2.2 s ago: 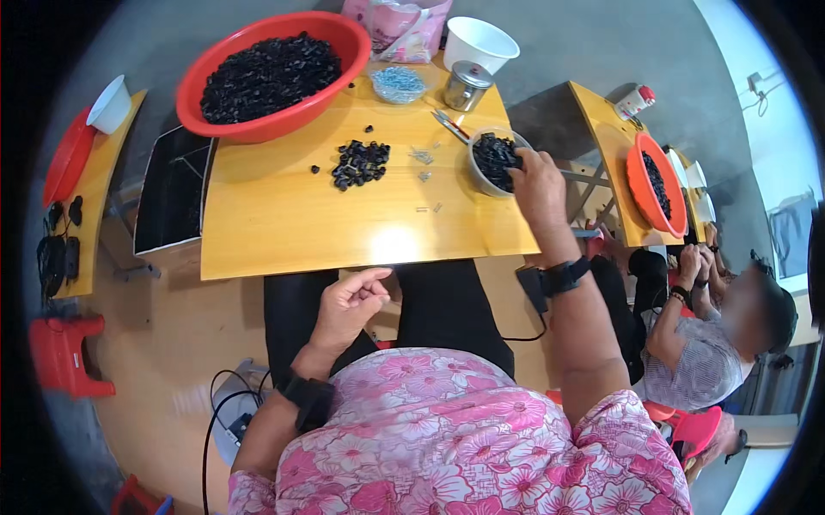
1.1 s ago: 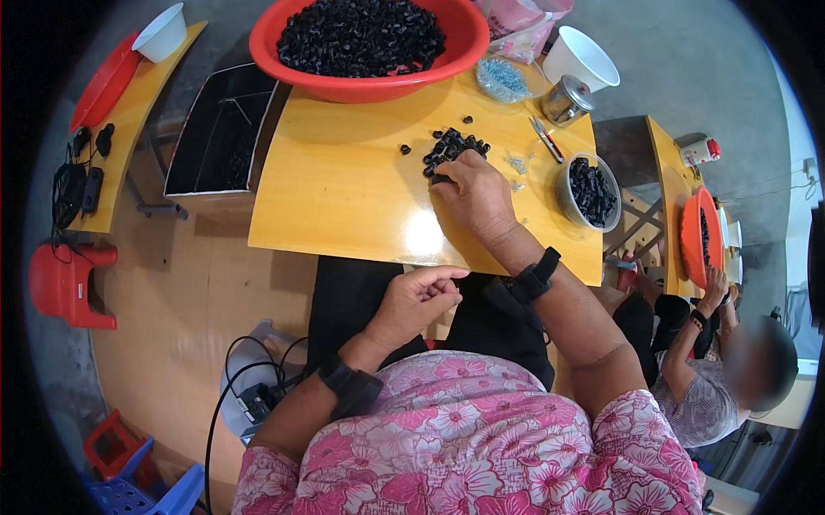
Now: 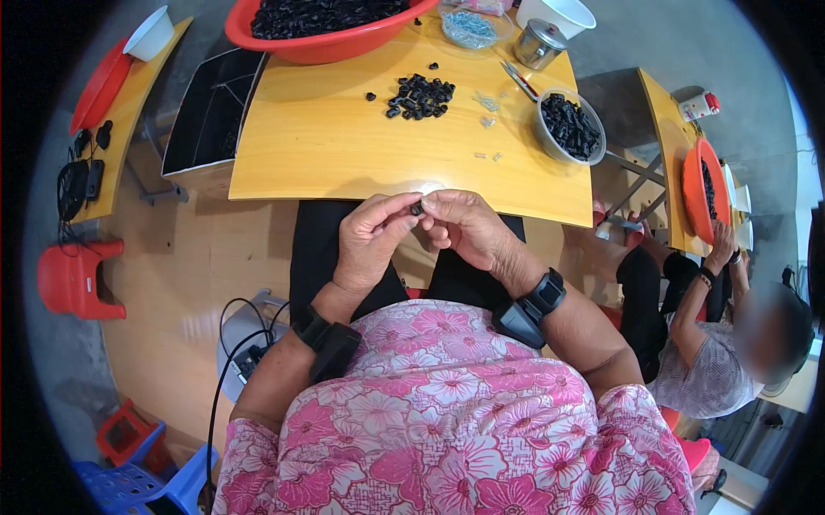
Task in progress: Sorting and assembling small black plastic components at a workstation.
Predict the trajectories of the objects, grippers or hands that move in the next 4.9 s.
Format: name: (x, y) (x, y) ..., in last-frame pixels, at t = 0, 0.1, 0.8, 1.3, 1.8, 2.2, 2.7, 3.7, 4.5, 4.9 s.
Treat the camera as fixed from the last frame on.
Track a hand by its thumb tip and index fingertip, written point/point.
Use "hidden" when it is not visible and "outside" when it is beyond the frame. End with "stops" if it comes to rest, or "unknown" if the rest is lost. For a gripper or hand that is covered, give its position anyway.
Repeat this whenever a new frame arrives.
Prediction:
small black plastic housing: (418, 207) (417, 212) (412, 214) (417, 213) (420, 212) (422, 214) (419, 210) (428, 216) (426, 223) (429, 228)
small black plastic cap: (370, 97) (370, 97) (370, 97) (370, 97) (370, 97) (370, 97) (370, 97) hidden (437, 213) (439, 221)
tiny metal spring: (480, 156) (480, 156) hidden hidden (433, 195) hidden hidden hidden hidden hidden
left hand: (411, 222)/(417, 200) (412, 225)/(418, 202) (412, 224)/(413, 210) (415, 224)/(418, 208) (420, 224)/(420, 210) (423, 225)/(422, 214) (418, 219)/(422, 210) (426, 226)/(426, 216) (423, 232)/(426, 216) (425, 239)/(426, 228)
right hand: (431, 201)/(420, 214) (430, 204)/(421, 218) (491, 166)/(486, 157) (471, 179)/(468, 175) (450, 197)/(444, 194) (439, 214)/(430, 208) (428, 222)/(417, 206) (377, 105)/(379, 101) (448, 213)/(438, 202) (445, 224)/(439, 210)

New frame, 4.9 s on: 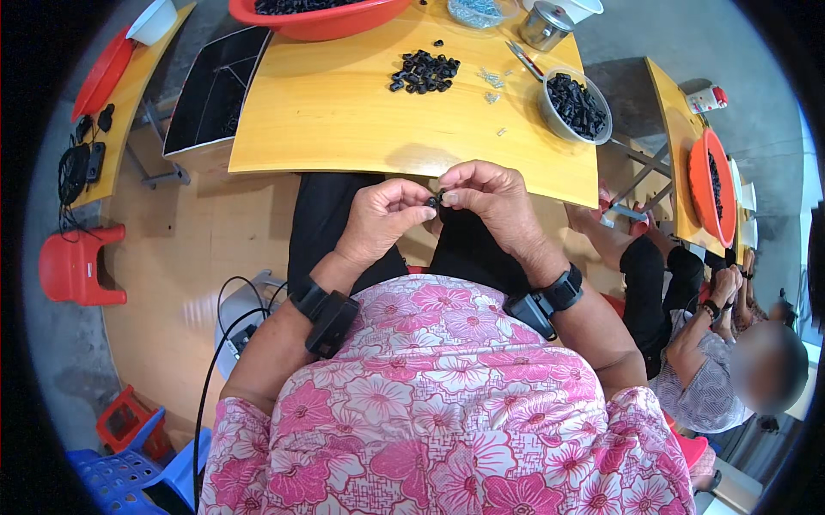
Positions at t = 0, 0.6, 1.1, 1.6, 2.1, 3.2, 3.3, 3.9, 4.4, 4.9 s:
small black plastic cap: (442, 194) (432, 196) (431, 195) (430, 194) (429, 193) (424, 191) stops
left hand: (428, 214)/(429, 202) (428, 208)/(427, 199) (428, 208)/(427, 201) (426, 204)/(426, 197) (427, 206)/(427, 200) (412, 186)/(421, 188) (412, 186)/(421, 187) (423, 199)/(420, 205) (431, 210)/(433, 176) (434, 212)/(432, 181)
right hand: (448, 197)/(442, 184) (438, 200)/(434, 191) (439, 196)/(431, 186) (434, 196)/(425, 191) (437, 188)/(430, 182) (424, 209)/(415, 180) (423, 208)/(418, 178) (422, 210)/(421, 180) (430, 205)/(424, 177) (425, 204)/(418, 180)

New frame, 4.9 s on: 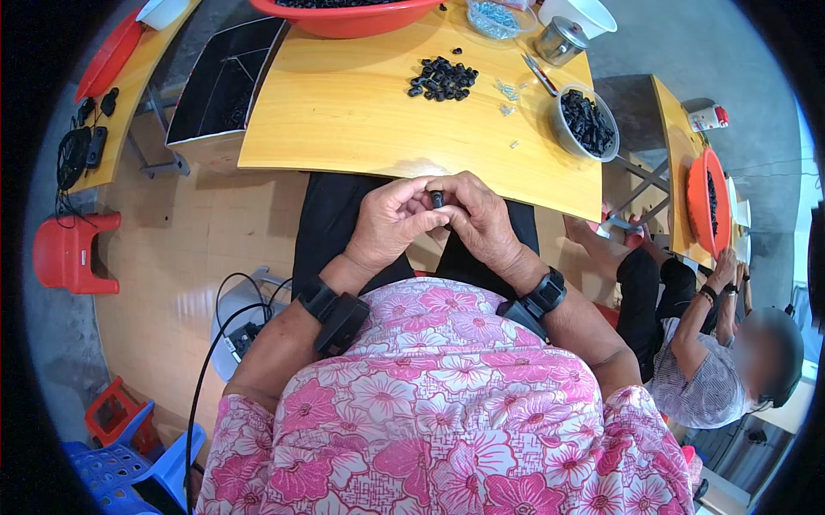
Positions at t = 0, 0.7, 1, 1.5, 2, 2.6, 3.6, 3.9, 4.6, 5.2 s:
small black plastic housing: hidden hidden hidden hidden (443, 102) (448, 142) (433, 196) (431, 199) (445, 201) (441, 202)
tiny metal spring: (513, 144) (513, 144) (513, 144) hidden hidden hidden hidden hidden (442, 188) hidden
left hand: (446, 219)/(445, 189) (432, 213)/(440, 188) (436, 214)/(443, 192) (434, 213)/(445, 189) (438, 212)/(445, 192) (425, 199)/(433, 177) (427, 201)/(434, 196) (427, 204)/(434, 199) (441, 212)/(444, 205) (442, 209)/(446, 204)
right hand: (437, 211)/(432, 187) (572, 138)/(583, 121) (565, 132)/(571, 114) (500, 113)/(496, 99) (445, 112)/(444, 98) (448, 153)/(453, 134) (522, 148)/(519, 139) (519, 156)/(510, 150) (458, 197)/(449, 182) (451, 209)/(438, 194)

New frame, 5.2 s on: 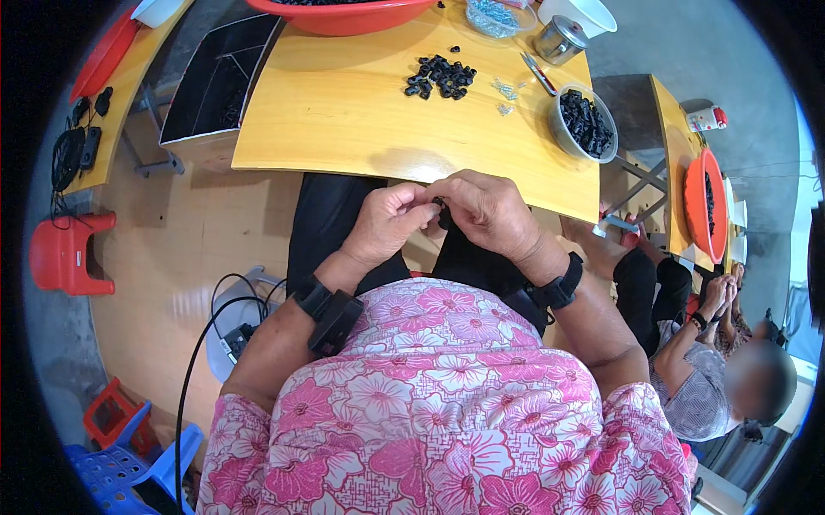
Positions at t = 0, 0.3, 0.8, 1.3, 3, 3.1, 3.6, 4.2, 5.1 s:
right hand: (447, 210)/(434, 195) (450, 213)/(431, 204) (452, 188)/(450, 176) (448, 147)/(440, 135) (451, 137)/(443, 134) (462, 150)/(456, 146) (462, 206)/(458, 195) (453, 212)/(443, 199) (460, 209)/(436, 198)

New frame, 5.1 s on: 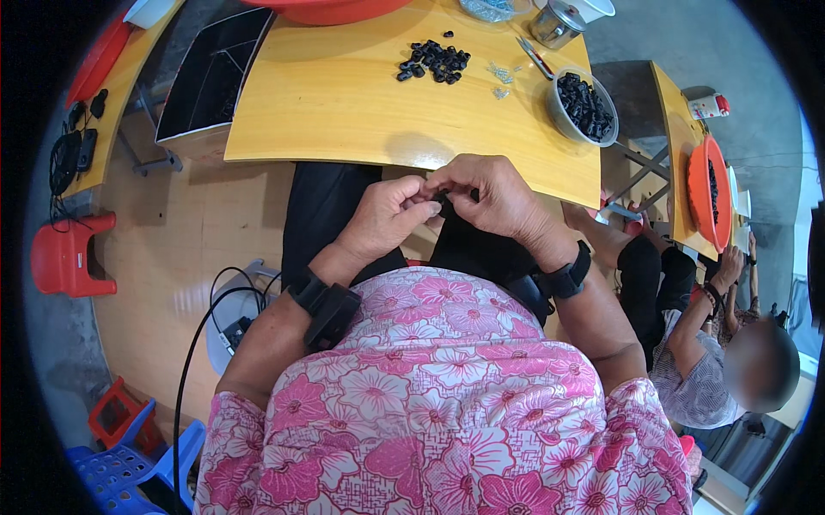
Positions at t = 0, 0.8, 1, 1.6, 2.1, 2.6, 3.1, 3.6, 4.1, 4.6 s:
left hand: (434, 209)/(437, 198) (432, 205)/(433, 202) (433, 205)/(434, 202) (431, 207)/(434, 201) (432, 208)/(436, 201) (427, 204)/(436, 195) (427, 202)/(430, 195) (429, 200)/(428, 199) (429, 200)/(427, 201) (424, 193)/(427, 198)
right hand: (456, 195)/(431, 184) (448, 188)/(434, 177) (448, 189)/(435, 180) (442, 198)/(427, 188) (437, 205)/(415, 186) (432, 197)/(416, 185) (436, 191)/(427, 179) (440, 185)/(430, 175) (439, 187)/(431, 179) (429, 204)/(424, 174)

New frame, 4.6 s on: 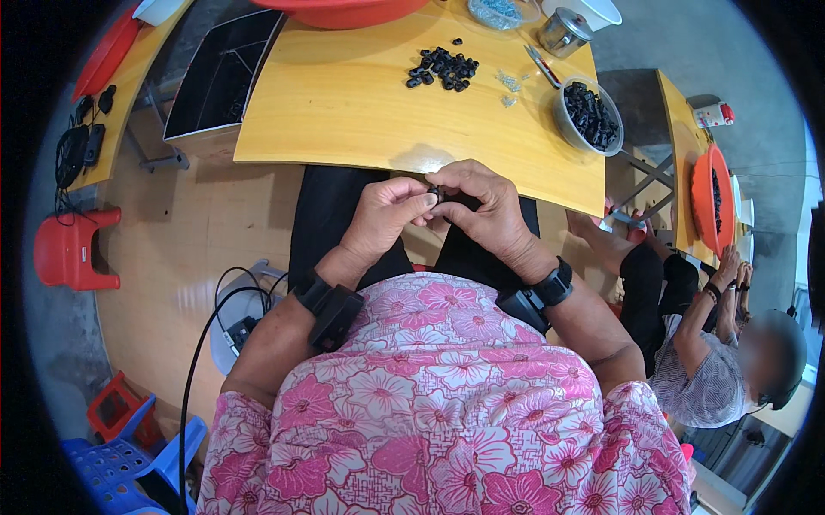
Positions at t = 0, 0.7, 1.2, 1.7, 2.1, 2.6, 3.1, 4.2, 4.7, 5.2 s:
right hand: (437, 209)/(432, 180) (432, 206)/(426, 177) (436, 208)/(429, 179) (441, 208)/(428, 184) (441, 207)/(429, 184) (447, 191)/(434, 184) (444, 192)/(429, 185) (434, 209)/(424, 181) (443, 194)/(433, 183) (446, 192)/(435, 183)

